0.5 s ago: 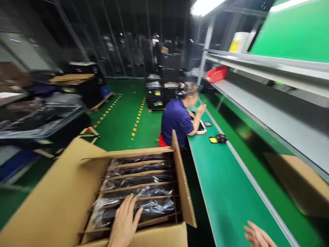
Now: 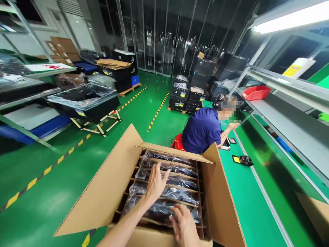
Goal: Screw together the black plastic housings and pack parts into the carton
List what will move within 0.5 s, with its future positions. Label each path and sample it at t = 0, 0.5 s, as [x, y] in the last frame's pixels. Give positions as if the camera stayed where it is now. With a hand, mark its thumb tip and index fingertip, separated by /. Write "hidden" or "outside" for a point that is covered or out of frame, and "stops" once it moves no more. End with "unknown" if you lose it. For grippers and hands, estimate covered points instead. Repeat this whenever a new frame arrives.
left hand: [169, 172]/[163, 162] [171, 143]/[169, 135]

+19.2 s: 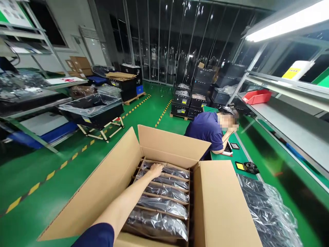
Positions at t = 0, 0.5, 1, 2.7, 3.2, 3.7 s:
bagged black plastic housing: [166, 170] [163, 164] [196, 218] hidden outside outside
bagged black plastic housing: [166, 181] [166, 181] [166, 181] [166, 181] [163, 180] [156, 183]
left hand: [165, 172]/[165, 168] [163, 163]/[162, 159] [215, 234]/[219, 235] [158, 214]/[157, 207] [161, 193]/[161, 187] [156, 183]/[168, 179]

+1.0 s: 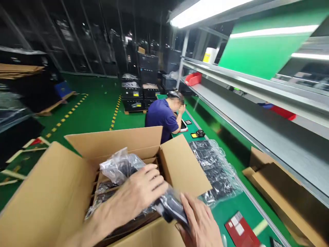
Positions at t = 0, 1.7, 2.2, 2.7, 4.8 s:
bagged black plastic housing: [147, 185] hidden [216, 179] stops
bagged black plastic housing: [134, 177] [134, 177] [131, 178] [118, 183] [220, 190]
bagged black plastic housing: [135, 187] [135, 187] [135, 187] hidden [110, 171]
left hand: [161, 186]/[166, 186] [135, 207]/[132, 203] [133, 189]/[132, 185] [117, 183]/[130, 173] [111, 168]/[121, 161]

